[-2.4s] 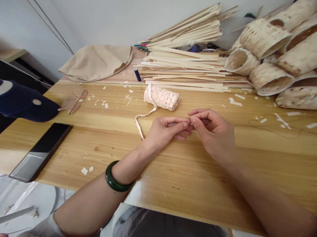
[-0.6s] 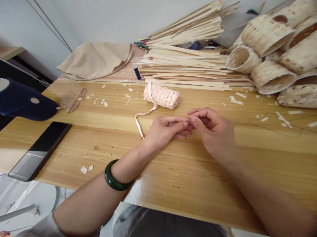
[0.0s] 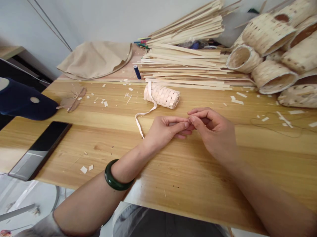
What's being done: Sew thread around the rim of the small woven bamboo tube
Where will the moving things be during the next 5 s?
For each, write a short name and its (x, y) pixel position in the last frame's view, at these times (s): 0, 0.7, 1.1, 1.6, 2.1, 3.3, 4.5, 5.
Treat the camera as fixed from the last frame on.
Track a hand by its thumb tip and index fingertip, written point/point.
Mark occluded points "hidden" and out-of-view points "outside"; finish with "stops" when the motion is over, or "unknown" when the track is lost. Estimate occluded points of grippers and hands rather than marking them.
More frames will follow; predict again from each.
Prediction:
left hand: (194, 123)/(193, 123) (186, 117)/(187, 116) (185, 120)/(190, 118) (185, 120)/(187, 121) (184, 121)/(187, 120) (192, 121)/(191, 119) (196, 122)/(191, 120) (196, 123)/(192, 121)
right hand: (191, 117)/(191, 121) (190, 115)/(191, 121) (188, 116)/(189, 123) (186, 118)/(186, 125) (185, 119)/(189, 126) (191, 116)/(193, 120) stops

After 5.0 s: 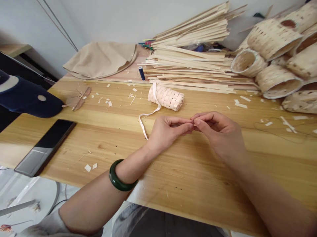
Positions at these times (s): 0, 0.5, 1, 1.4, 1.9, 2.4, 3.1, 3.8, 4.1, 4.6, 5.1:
thin sewing thread: (194, 121) (193, 121) (193, 121) (193, 121) (194, 121) (193, 122) (192, 121) (194, 116) (202, 110) (199, 112) (199, 113)
small sewing needle: (193, 123) (193, 123) (193, 124) (192, 123) (193, 123) (193, 124) (191, 124) (183, 117) hidden hidden hidden
left hand: (201, 125)/(196, 124) (200, 126)/(196, 125) (200, 126)/(196, 125) (201, 124)/(196, 124) (200, 126)/(195, 123) (201, 125)/(195, 124) (194, 127)/(194, 126) (176, 119)/(183, 117) (172, 111)/(179, 106) (82, 103)/(79, 95) (73, 98)/(77, 96)
right hand: (194, 121)/(195, 124) (194, 121)/(195, 124) (193, 121)/(195, 124) (194, 120)/(195, 123) (195, 120)/(197, 124) (194, 121)/(196, 124) (192, 121)/(193, 123) (199, 117)/(192, 117) (208, 112)/(201, 109) (206, 114)/(199, 112) (205, 114)/(199, 113)

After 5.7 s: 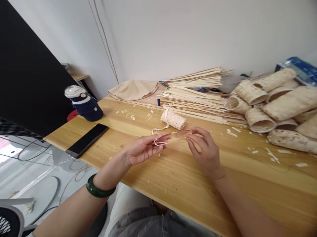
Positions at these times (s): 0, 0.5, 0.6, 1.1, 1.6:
pink-framed glasses: (173, 137) (171, 147) (171, 149) (165, 151) (173, 165)
left hand: (161, 136)/(168, 136) (167, 156)/(169, 144) (163, 151)/(167, 146) (153, 149)/(157, 148) (166, 162)/(168, 163)
right hand: (190, 140)/(184, 135) (186, 143)/(182, 141) (185, 143)/(181, 142) (228, 136)/(219, 131) (188, 168)/(182, 165)

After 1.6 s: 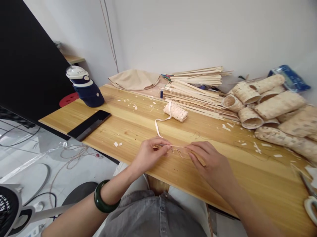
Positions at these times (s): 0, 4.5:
left hand: (172, 147)/(172, 148) (180, 130)/(179, 133)
right hand: (192, 152)/(185, 150) (202, 131)/(200, 129)

